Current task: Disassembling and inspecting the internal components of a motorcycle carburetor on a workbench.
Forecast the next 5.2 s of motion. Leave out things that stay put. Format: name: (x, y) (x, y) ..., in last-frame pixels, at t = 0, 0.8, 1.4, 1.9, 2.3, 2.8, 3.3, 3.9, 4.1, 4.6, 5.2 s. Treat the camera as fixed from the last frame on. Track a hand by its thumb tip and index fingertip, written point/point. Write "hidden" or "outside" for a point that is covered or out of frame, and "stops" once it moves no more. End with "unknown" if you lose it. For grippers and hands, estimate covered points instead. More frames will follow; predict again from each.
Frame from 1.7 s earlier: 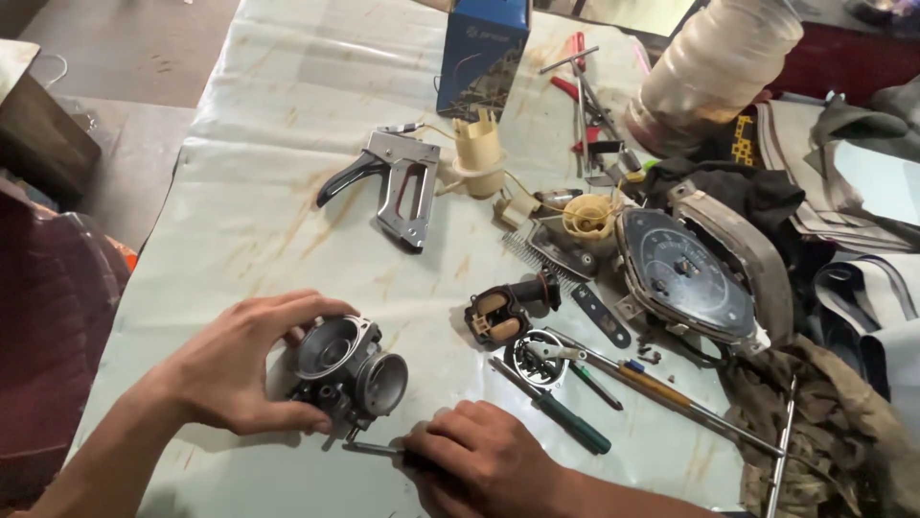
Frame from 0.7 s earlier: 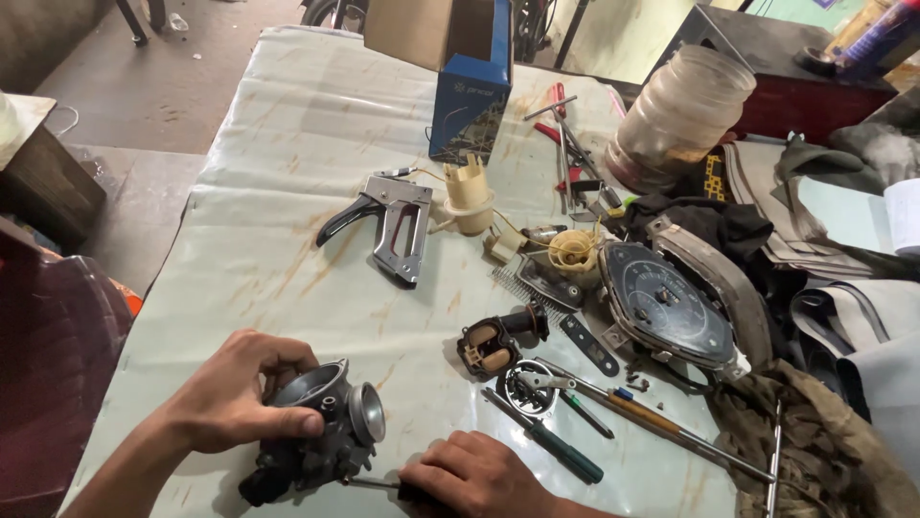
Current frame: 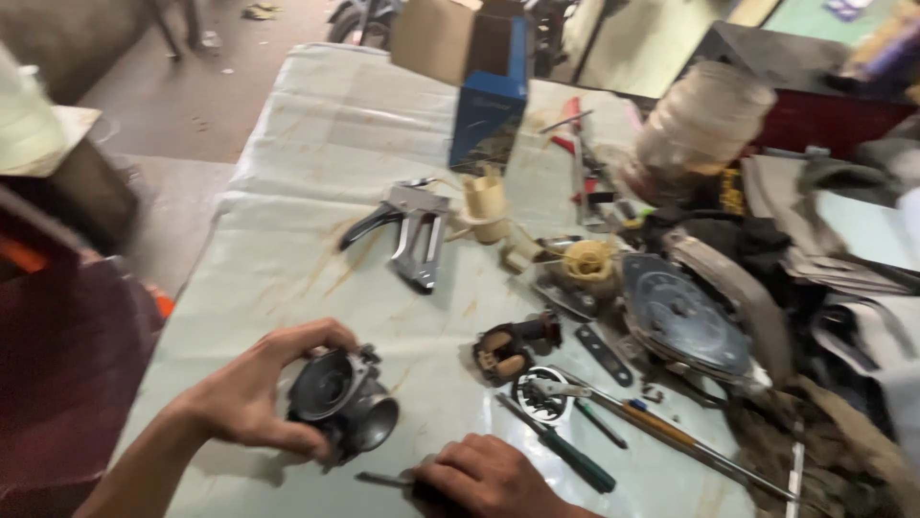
metal carburetor: (342, 406) (333, 404) (334, 402) (325, 407) (318, 399) (328, 396) (333, 397) (334, 386) (348, 403) (379, 437) (380, 431)
black-handled screwdriver: (418, 491) (408, 482) (411, 481) (405, 485) (398, 475) stops
silver open-end wrench: hidden hidden hidden hidden hidden hidden hidden (590, 383) (464, 459) (434, 426) (428, 414)
left hand: (324, 451)/(350, 355) (303, 469)/(368, 334) (311, 462)/(372, 358) (303, 470)/(363, 375) (296, 455)/(357, 361) (313, 443)/(366, 350) (309, 448)/(366, 354) (311, 447)/(364, 347) (329, 471)/(376, 362) (370, 494)/(391, 384) (367, 485)/(388, 377)
right hand: (437, 500)/(425, 470) (435, 494)/(428, 459) (430, 497)/(424, 464) (419, 508)/(415, 468) (498, 361)/(503, 339) (621, 196)/(623, 187) (609, 197)/(629, 195) (588, 417)/(582, 397) (475, 486)/(473, 467) (436, 461)/(442, 426) (424, 468)/(437, 421)

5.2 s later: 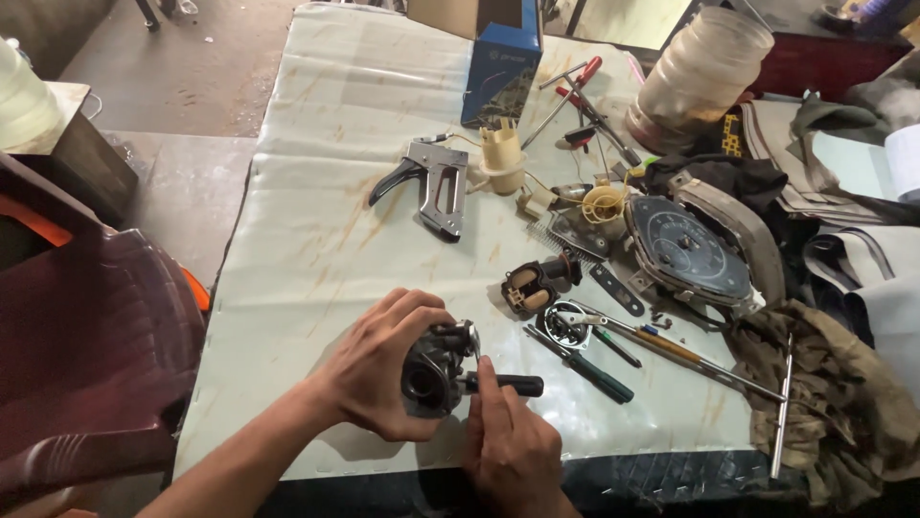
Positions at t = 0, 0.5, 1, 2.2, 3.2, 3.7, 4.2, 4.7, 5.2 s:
metal carburetor: (438, 367) (431, 367) (433, 385) (422, 455) (421, 434) (425, 430) (428, 425) (430, 416) (411, 383)
silver open-end wrench: (477, 353) (464, 349) (474, 367) (501, 444) (524, 395) (522, 398) (526, 395) (530, 392) (537, 375)
left hand: (432, 413)/(441, 320) (425, 412)/(439, 319) (418, 438)/(452, 341) (372, 507)/(457, 417) (359, 467)/(468, 396) (370, 463)/(470, 393) (370, 460)/(470, 393) (378, 453)/(471, 381) (364, 368)/(459, 341)
right hand: (477, 399)/(487, 357) (473, 404)/(481, 349) (487, 403)/(491, 360) (518, 475)/(502, 437) (529, 405)/(527, 383) (522, 412)/(526, 388) (525, 406)/(529, 382) (525, 402)/(530, 374) (532, 386)/(536, 359)

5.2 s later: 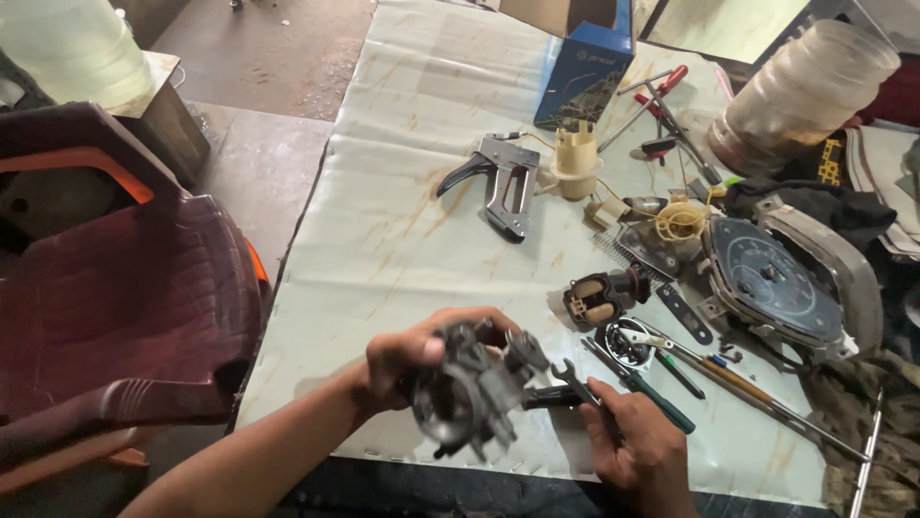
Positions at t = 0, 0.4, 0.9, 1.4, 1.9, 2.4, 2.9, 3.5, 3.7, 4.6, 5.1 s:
metal carburetor: (474, 388) (464, 315) (447, 276) (445, 274) (462, 292) (437, 324) (430, 344) (433, 325) (441, 334) (425, 333) (444, 351)
black-handled screwdriver: (546, 397) (546, 397) (553, 403) (556, 404) (573, 406) (581, 421) (573, 417) (546, 415) stops
silver open-end wrench: (586, 394) (587, 380) (575, 372) stops
thin green and black screwdriver: (680, 374) (680, 374) (680, 374) (680, 374) (680, 374) (680, 374) (680, 374) (680, 374) (678, 374) (676, 379) (657, 453)
left hand: (433, 368)/(523, 351) (433, 262)/(503, 282) (403, 240)/(463, 274) (401, 237)/(438, 252) (454, 262)/(434, 259) (488, 309)/(425, 281) (470, 362)/(436, 284) (446, 288)/(450, 303) (453, 295)/(465, 308) (432, 281)/(420, 282) (531, 438)/(515, 416)
right hand: (585, 407)/(594, 379) (586, 407)/(584, 380) (569, 424)/(582, 395) (572, 428)/(581, 401) (582, 429)/(580, 398) (575, 445)/(586, 407) (581, 447)/(590, 413) (645, 411)/(653, 408) (692, 401)/(703, 393) (715, 405)/(717, 396) (712, 480)/(709, 465)

